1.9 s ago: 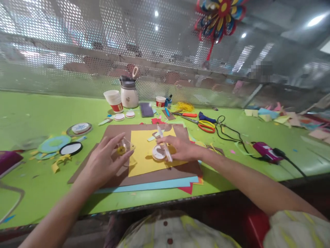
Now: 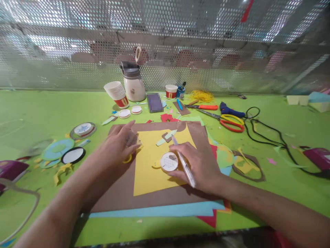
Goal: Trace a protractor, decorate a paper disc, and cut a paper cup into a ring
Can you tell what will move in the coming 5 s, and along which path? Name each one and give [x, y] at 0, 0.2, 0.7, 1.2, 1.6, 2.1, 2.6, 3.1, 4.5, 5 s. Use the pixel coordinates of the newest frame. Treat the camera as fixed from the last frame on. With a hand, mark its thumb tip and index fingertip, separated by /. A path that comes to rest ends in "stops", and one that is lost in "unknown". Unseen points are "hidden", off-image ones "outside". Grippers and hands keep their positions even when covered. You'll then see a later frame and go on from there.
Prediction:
white pen: [183, 161] [176, 165] [200, 147] [198, 160] [203, 158] [205, 154] [210, 150] [214, 146] [191, 162] [183, 173]
left hand: [139, 145]/[136, 122] [141, 144]/[135, 125] [165, 171]/[166, 145] [171, 170]/[175, 141] [157, 165]/[168, 140] [173, 168]/[166, 161] [174, 170]/[171, 157] [162, 175]/[168, 152] [170, 170]/[169, 142] [163, 167]/[161, 133]
right hand: [170, 173]/[170, 153] [169, 174]/[164, 157] [185, 147]/[186, 140] [185, 159]/[180, 156] [188, 154]/[183, 152] [189, 150]/[184, 147] [192, 152]/[184, 153] [193, 148]/[187, 146] [176, 163]/[177, 150] [196, 153]/[182, 146]

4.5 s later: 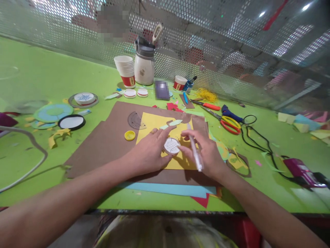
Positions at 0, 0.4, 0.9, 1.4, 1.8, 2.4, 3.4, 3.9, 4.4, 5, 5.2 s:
white paper disc turtle with yellow tabs: [172, 146] [172, 137] [177, 139] [178, 135] [182, 136] [182, 137] [182, 126] [190, 149] [194, 154] [194, 159] [193, 156]
white pen: [194, 147] [187, 154] stops
left hand: [171, 153]/[175, 127] [169, 147]/[170, 116] [169, 149]/[175, 117] unknown
right hand: [179, 146]/[182, 134] [199, 141]/[187, 132] [172, 147]/[173, 132] [176, 146]/[174, 128] [177, 148]/[174, 127] [179, 148]/[176, 127] [177, 160]/[178, 146] [197, 138]/[195, 133] [199, 138]/[197, 141] [202, 130]/[199, 132] [202, 127]/[194, 136]

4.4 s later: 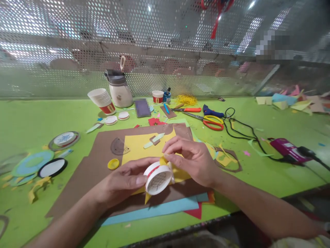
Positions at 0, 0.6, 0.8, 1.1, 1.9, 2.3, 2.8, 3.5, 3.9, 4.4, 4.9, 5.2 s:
white paper disc turtle with yellow tabs: [158, 179] [160, 183] [159, 180] [155, 167] [147, 161] [153, 160] [150, 161] [150, 169] [152, 168] stops
white pen: [171, 171] [171, 171] [171, 171] [171, 171] [171, 171] [171, 171] [169, 164] [177, 157] [192, 138] [193, 140] [186, 145] [187, 150]
left hand: [146, 181]/[161, 163] [148, 181]/[161, 165] [145, 179]/[160, 163] [144, 170]/[157, 157] [133, 166]/[150, 148] [142, 161]/[150, 149] [151, 154]/[157, 157] [155, 161]/[152, 151] [151, 159]/[150, 157] [154, 176]/[154, 162] [156, 174]/[153, 163] [157, 175]/[153, 162]
right hand: [167, 157]/[166, 161] [170, 148]/[168, 151] [168, 146]/[165, 155] [169, 148]/[170, 157] [150, 188]/[158, 194] [161, 158]/[171, 172] [163, 152]/[174, 165] [176, 155]/[176, 160] [185, 143]/[185, 141] [188, 142]/[183, 142] [170, 151]/[173, 157] [174, 152]/[173, 155]

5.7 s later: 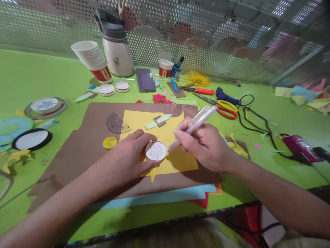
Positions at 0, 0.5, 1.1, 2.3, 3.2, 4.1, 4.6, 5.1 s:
white pen: [192, 128] [192, 127] [195, 128] [186, 133] stops
left hand: [159, 160]/[156, 147] [156, 159]/[165, 144] [165, 164]/[162, 125] [166, 161]/[167, 129] stops
right hand: [176, 134]/[182, 148] [181, 135]/[180, 139] [180, 140]/[182, 140] [174, 145]/[177, 147] [175, 143]/[176, 145] [175, 145]/[177, 148] [175, 144]/[178, 148] [174, 142]/[177, 145]

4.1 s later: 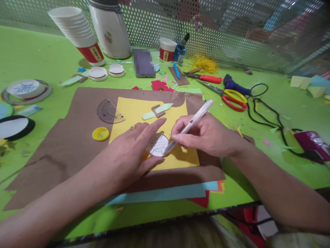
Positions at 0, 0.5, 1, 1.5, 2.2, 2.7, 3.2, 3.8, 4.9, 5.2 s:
white paper disc turtle with yellow tabs: [158, 145] [158, 145] [158, 145] [152, 139] [150, 139] [152, 141] [153, 147] stops
white pen: [188, 127] [188, 127] [187, 126] [199, 110] [198, 110] [191, 119] [191, 122] [186, 130] stops
left hand: [161, 155]/[165, 121] [162, 155]/[165, 121] [162, 155]/[165, 121] [158, 147]/[158, 116] [150, 150]/[152, 108] [151, 150]/[155, 111] [153, 162]/[158, 117] [151, 155]/[159, 114] stops
right hand: [174, 139]/[176, 143] [173, 139]/[177, 142] [173, 136]/[177, 139] [181, 117]/[177, 118] [176, 117]/[180, 123] [175, 121]/[172, 124] [174, 126]/[174, 130] [169, 134]/[165, 134] stops

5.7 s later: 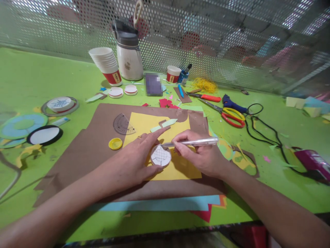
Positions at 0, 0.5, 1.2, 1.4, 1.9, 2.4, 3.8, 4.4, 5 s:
white pen: [190, 143] [190, 142] [191, 143] [190, 143] [199, 136] [196, 139] [193, 152] [195, 149] [195, 149]
left hand: [160, 165]/[168, 128] [160, 165]/[168, 128] [160, 165]/[168, 128] [160, 164]/[168, 128] [154, 165]/[170, 131] [171, 171]/[169, 127] [162, 164]/[168, 127] stops
right hand: [176, 145]/[173, 147] [176, 144]/[173, 146] [177, 145]/[174, 147] [177, 145]/[174, 148] [184, 136]/[182, 141] [180, 141]/[179, 144] [178, 151]/[176, 156] [179, 150]/[177, 154] [179, 150]/[177, 153]

